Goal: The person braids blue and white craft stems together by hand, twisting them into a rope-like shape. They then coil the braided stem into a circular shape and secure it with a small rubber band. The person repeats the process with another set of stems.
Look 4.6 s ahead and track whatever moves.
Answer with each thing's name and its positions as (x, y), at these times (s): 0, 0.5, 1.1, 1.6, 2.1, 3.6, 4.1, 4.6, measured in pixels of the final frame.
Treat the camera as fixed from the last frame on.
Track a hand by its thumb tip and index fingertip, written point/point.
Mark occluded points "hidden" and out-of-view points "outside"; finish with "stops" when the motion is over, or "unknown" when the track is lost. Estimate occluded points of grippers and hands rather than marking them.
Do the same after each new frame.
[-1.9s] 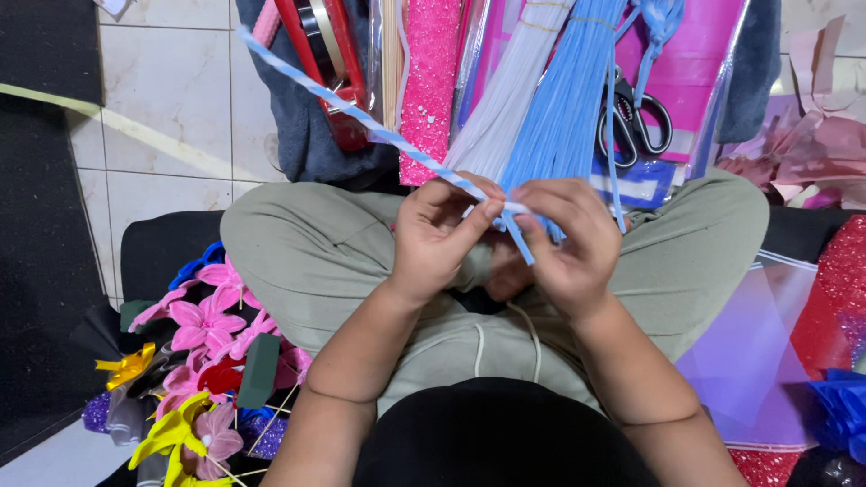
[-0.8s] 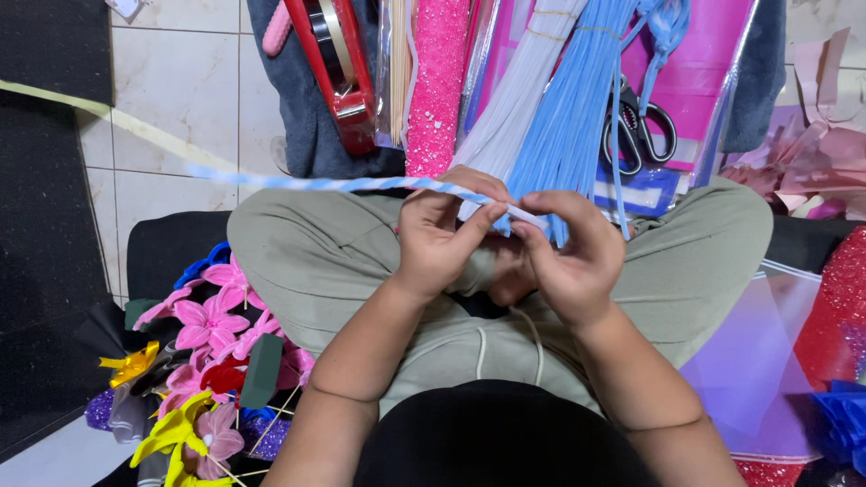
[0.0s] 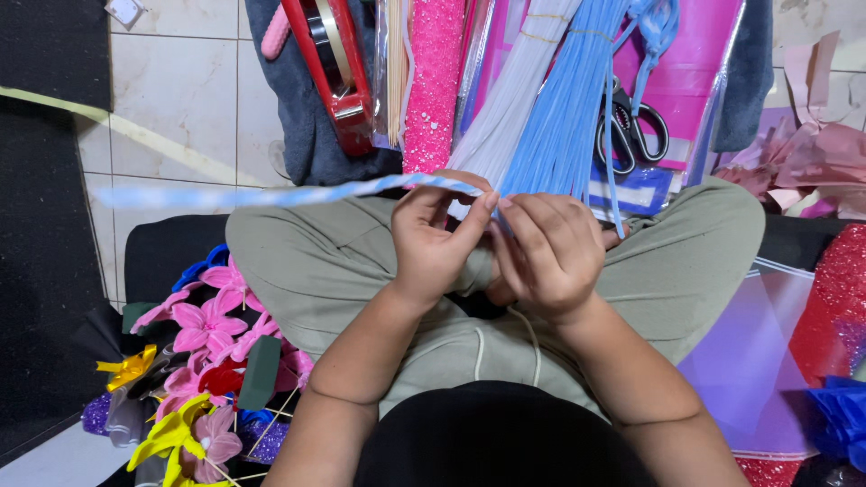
twisted blue and white craft stem: (311, 195) (300, 233) (405, 110) (372, 113) (380, 103) (358, 116) (343, 129) (363, 209)
left hand: (493, 194)/(486, 192) (501, 204)/(495, 202) (493, 197)/(485, 195) (499, 201)/(494, 196) (490, 192)/(490, 192) (489, 208)/(486, 203) (491, 213)/(488, 208) (510, 229)/(501, 229)
right hand: (492, 216)/(497, 204) (513, 212)/(499, 218) (494, 230)/(517, 198) (517, 208)/(511, 198) (510, 201)/(501, 207) (504, 219)/(493, 225) (507, 224)/(492, 232) (522, 239)/(518, 220)

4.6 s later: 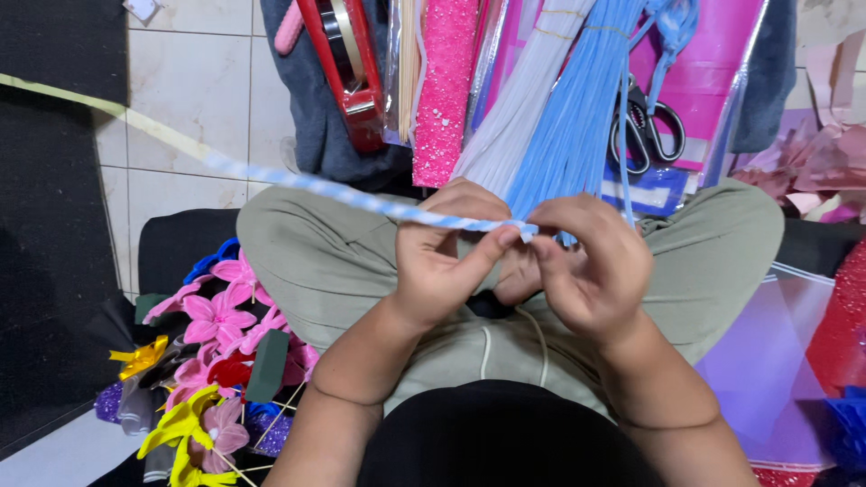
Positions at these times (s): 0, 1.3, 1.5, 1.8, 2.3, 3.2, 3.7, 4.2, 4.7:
twisted blue and white craft stem: (372, 203) (366, 287) (335, 276) (355, 225) (339, 264) (461, 201) (544, 216) (533, 231) (531, 272)
left hand: (520, 227)/(511, 226) (516, 238)/(527, 240) (524, 239)/(530, 242) (514, 225)/(516, 233) (518, 231)/(526, 234) (345, 156)/(362, 154) (431, 164)/(465, 155) (525, 208)/(570, 186) (526, 216)/(551, 247)
right hand: (532, 237)/(528, 218) (540, 233)/(540, 244) (539, 236)/(537, 246) (528, 235)/(529, 228) (538, 228)/(536, 237) (610, 226)/(618, 241) (650, 218)/(662, 211) (537, 216)/(546, 221) (537, 238)/(537, 245)

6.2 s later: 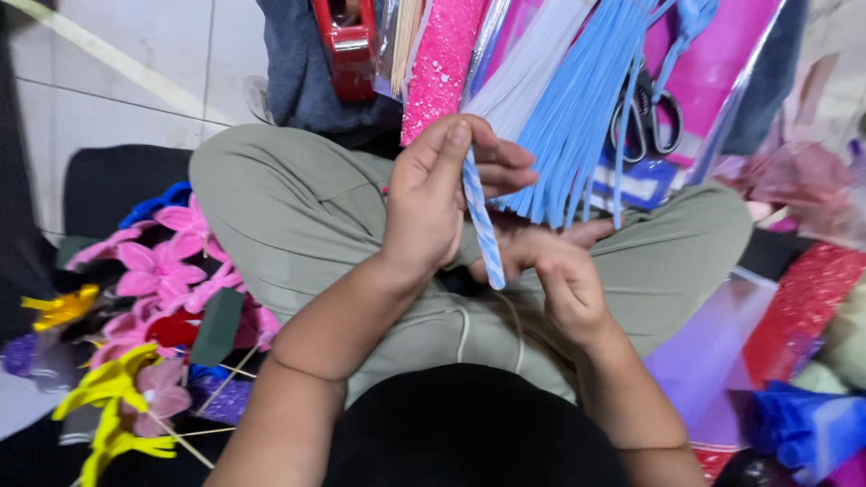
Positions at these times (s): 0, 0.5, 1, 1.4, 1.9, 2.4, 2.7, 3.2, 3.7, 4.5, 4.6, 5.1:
twisted blue and white craft stem: (482, 221) (499, 225) (508, 178) (494, 204) (484, 168) (513, 185) (506, 156) (561, 92) (535, 114) (510, 163) (478, 144) (479, 130)
single blue craft stem: hidden hidden hidden hidden hidden hidden hidden (595, 143) (627, 220) (547, 204) (529, 179) (543, 139)
bundle of blue craft stems: (582, 101) (582, 101) (582, 101) (582, 101) (582, 101) (594, 107) (553, 74) (554, 90) stops
left hand: (464, 127)/(491, 146) (494, 153)/(535, 165) (501, 178)/(539, 189) (492, 149)/(514, 185) (479, 120)/(504, 149) (519, 139)/(539, 166) (503, 106)/(526, 129) (568, 43)/(584, 63) (530, 55)/(555, 85) (503, 95)/(537, 136) (451, 69)/(486, 99) (460, 57)/(477, 71)
right hand: (546, 262)/(508, 281) (511, 230)/(496, 228) (509, 206)/(521, 218) (507, 231)/(494, 223) (619, 140)/(630, 142) (580, 163)/(583, 169) (570, 94)/(570, 90) (599, 164)/(599, 166) (710, 269)/(701, 269) (593, 237)/(573, 230) (587, 242)/(566, 237) (543, 239)/(540, 219)

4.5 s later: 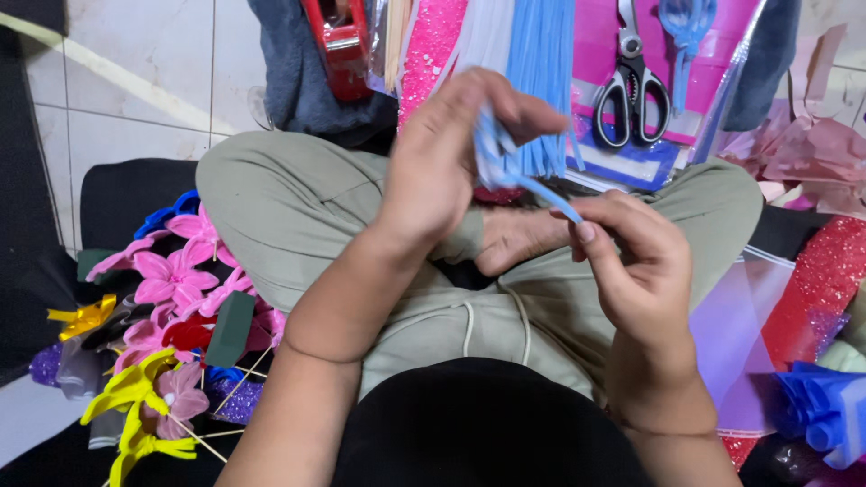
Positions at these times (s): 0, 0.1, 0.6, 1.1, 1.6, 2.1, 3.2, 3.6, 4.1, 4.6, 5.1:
twisted blue and white craft stem: (489, 146) (459, 132) (460, 119) (471, 121) (428, 104) (448, 104) (586, 159) (528, 165) (551, 181) hidden hidden
single blue craft stem: (530, 187) (513, 164) (526, 126) (513, 129) (462, 174) (473, 206) (681, 116) (588, 148) (587, 167) (548, 192) (567, 166)
left hand: (477, 79)/(513, 119) (428, 60)/(463, 87) (436, 48)/(453, 60) (450, 53)/(463, 70) (396, 31)/(427, 59) (427, 48)/(457, 63) (578, 159)/(576, 188) (558, 156)/(542, 186) (546, 182)/(510, 190) (541, 184)/(539, 184) (541, 186)/(544, 182)
right hand: (580, 218)/(561, 213) (576, 225)/(556, 222) (535, 226)/(532, 207) (488, 234)/(489, 234) (506, 257)/(499, 258) (537, 200)/(520, 187) (607, 149)/(604, 152) (582, 153)/(582, 170) (572, 178)/(568, 183) (559, 174)/(589, 155) (559, 170)/(560, 188)

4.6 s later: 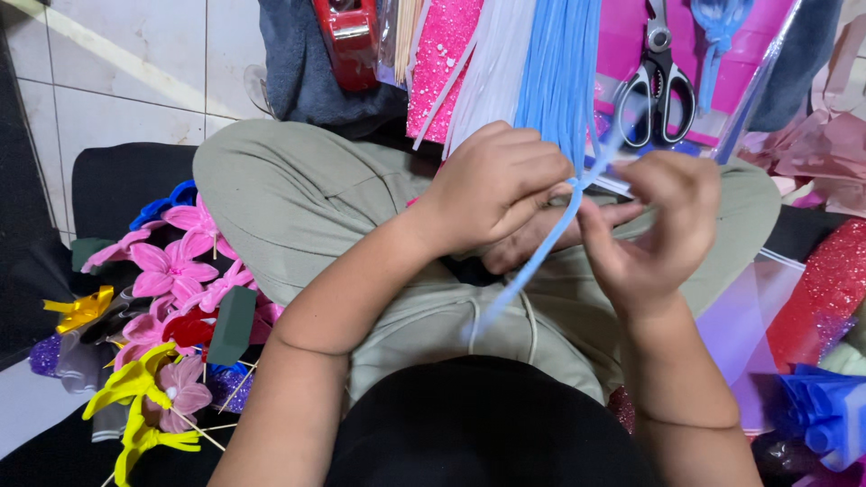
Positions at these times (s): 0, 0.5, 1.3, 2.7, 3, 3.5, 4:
twisted blue and white craft stem: hidden hidden hidden (550, 237) (548, 223) (540, 205) (543, 182)
single blue craft stem: (574, 200) (595, 173) (585, 183) (546, 188) (546, 182) (537, 161) (541, 157)
left hand: (568, 193)/(563, 191) (567, 195)/(568, 188) (579, 191)/(579, 179) (575, 197)/(532, 224) (567, 185)/(510, 199) (563, 176)/(614, 167) (573, 182)/(629, 182)
right hand: (585, 181)/(621, 163) (586, 177)/(584, 195) (597, 175)/(598, 191) (564, 206)/(557, 202) (540, 235)/(537, 254) (533, 224)/(515, 241) (529, 226)/(520, 246)

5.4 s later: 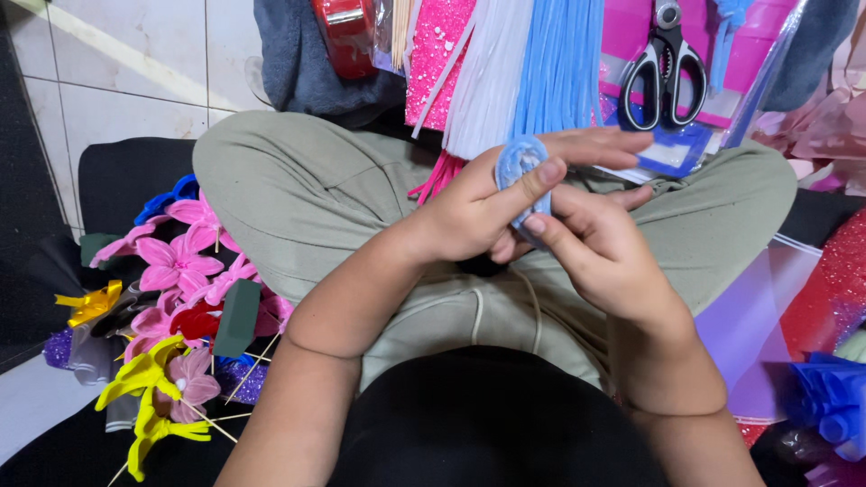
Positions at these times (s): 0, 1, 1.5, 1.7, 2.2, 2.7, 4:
twisted blue and white craft stem: (525, 173) (494, 182) (498, 184) (502, 186) (497, 181) (520, 198) (526, 234)
single blue craft stem: (518, 145) (457, 172) (463, 175) (470, 181) (465, 179) (495, 198) (545, 228)
left hand: (561, 166)/(632, 170) (547, 155)/(517, 203) (564, 180)/(532, 213) (554, 173)/(534, 209) (548, 166)/(520, 197) (563, 193)/(540, 210) (594, 242)/(565, 242)
right hand: (524, 216)/(507, 238) (523, 220)/(547, 179) (541, 206)/(555, 200) (553, 206)/(555, 190) (578, 193)/(571, 185) (579, 182)/(582, 186) (569, 219)/(562, 231)

